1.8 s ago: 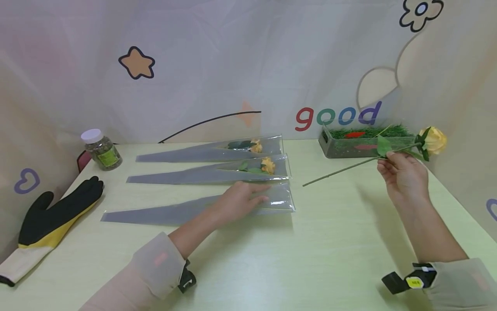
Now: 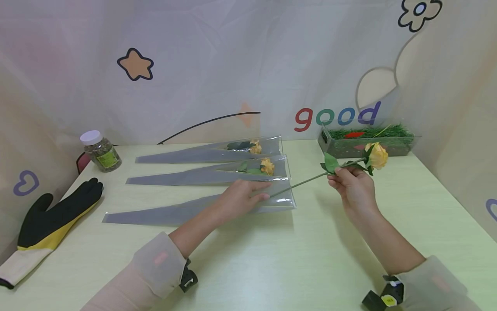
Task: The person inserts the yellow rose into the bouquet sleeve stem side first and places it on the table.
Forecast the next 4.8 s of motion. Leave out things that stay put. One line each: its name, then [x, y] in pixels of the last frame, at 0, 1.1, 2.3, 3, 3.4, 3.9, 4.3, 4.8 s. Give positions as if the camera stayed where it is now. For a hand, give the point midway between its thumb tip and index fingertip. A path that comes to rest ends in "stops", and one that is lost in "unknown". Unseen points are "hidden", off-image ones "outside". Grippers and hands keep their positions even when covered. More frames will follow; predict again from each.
yellow rose with long stem: [332, 172] [307, 182] [303, 180] [304, 180] [305, 178] [300, 178] [295, 178] [291, 179]
right hand: [333, 166] [305, 180] [302, 176] [319, 164] [320, 165] [318, 168] [312, 167] [307, 169]

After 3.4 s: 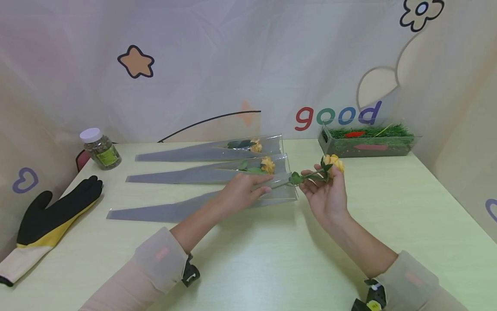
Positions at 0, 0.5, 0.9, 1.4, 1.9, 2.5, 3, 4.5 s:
yellow rose with long stem: [306, 177] [301, 177] [295, 177] [291, 179] [286, 179] [283, 182] [277, 185] [265, 192]
right hand: [320, 165] [318, 168] [313, 167] [308, 169] [300, 173] [294, 176] [291, 180] [277, 180]

